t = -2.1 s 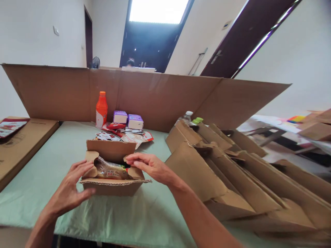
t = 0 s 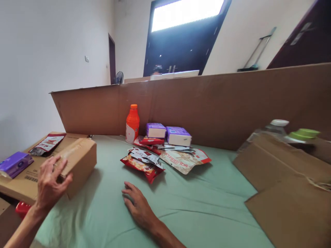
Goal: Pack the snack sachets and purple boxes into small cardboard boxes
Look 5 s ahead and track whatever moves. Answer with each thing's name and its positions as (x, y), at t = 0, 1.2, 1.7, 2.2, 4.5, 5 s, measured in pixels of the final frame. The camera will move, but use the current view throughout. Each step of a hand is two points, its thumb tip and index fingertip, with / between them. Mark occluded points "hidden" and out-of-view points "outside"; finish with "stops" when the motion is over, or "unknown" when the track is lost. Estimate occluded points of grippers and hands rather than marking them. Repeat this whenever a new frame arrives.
small cardboard box: (76, 164) hidden (75, 130) stops
small cardboard box: (292, 214) (292, 214) (292, 214) (312, 229) hidden (170, 229)
red snack bag: (141, 167) (141, 167) (141, 167) (141, 167) (139, 161) (230, 145)
right hand: (126, 200)/(120, 194) (124, 189)/(121, 185) (221, 213)/(211, 191) outside (153, 171)/(146, 168) (264, 173)/(250, 165)

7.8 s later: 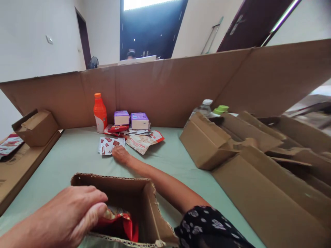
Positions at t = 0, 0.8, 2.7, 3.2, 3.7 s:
small cardboard box: (122, 210) (118, 211) (104, 240) (99, 243) (97, 240)
red snack bag: (118, 224) (120, 227) outside outside outside
bunch of white sachets: (110, 145) (115, 168) (92, 224) (96, 228) (96, 228)
left hand: (97, 200)/(104, 210) (95, 216)/(96, 228) outside outside outside/(60, 241)
right hand: (113, 156)/(113, 151) (127, 175)/(124, 171) (115, 220)/(115, 224) (161, 208)/(150, 196) outside/(127, 242)

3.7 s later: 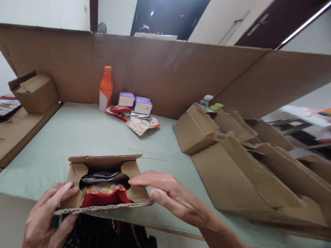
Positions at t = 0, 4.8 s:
small cardboard box: (104, 185) (19, 103)
left hand: (69, 204)/(73, 184) (91, 184)/(97, 161)
right hand: (148, 192)/(130, 186) (154, 164)/(143, 162)

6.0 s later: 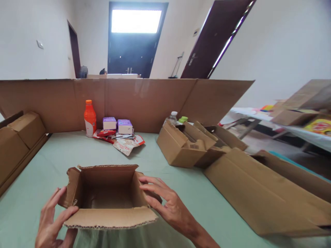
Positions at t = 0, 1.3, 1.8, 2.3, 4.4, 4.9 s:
small cardboard box: (108, 196) hidden hidden (109, 198) hidden (120, 193)
purple tissue pack: (125, 126) (124, 123) (142, 125) (94, 161) (96, 184) (96, 184)
right hand: (145, 195)/(138, 190) (119, 130)/(125, 122) (158, 122)/(145, 126) (119, 138)/(96, 148) (108, 127)/(112, 124) (111, 119)/(114, 120)

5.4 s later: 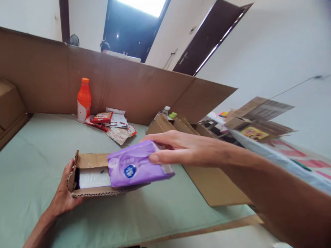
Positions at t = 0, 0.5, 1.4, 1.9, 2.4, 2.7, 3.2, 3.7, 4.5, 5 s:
small cardboard box: (101, 176) (105, 184) (111, 175) (107, 175) (112, 173) (126, 174) (116, 174) (52, 146) (64, 108) (69, 92)
purple tissue pack: (140, 165) (140, 175) (128, 169) (119, 172) (128, 166) (128, 166) hidden hidden hidden hidden
small cardboard box: (220, 183) (220, 183) (220, 183) (220, 183) (220, 183) (220, 183) (220, 183) (220, 183) (220, 183) (254, 175)
left hand: (88, 191)/(73, 160) (89, 195)/(73, 161) (91, 194)/(75, 162) (89, 191)/(76, 161) (84, 195)/(83, 176) (87, 178)/(78, 159) (91, 191)/(96, 169) (43, 158)/(38, 148) unknown
right hand: (147, 154)/(149, 155) (138, 157)/(151, 161) (117, 156)/(130, 157) (123, 165)/(120, 159) (154, 181)/(137, 171) (152, 167)/(136, 144) (131, 186)/(125, 168) (98, 174)/(93, 165) (96, 179)/(95, 170) (229, 164)/(235, 154)

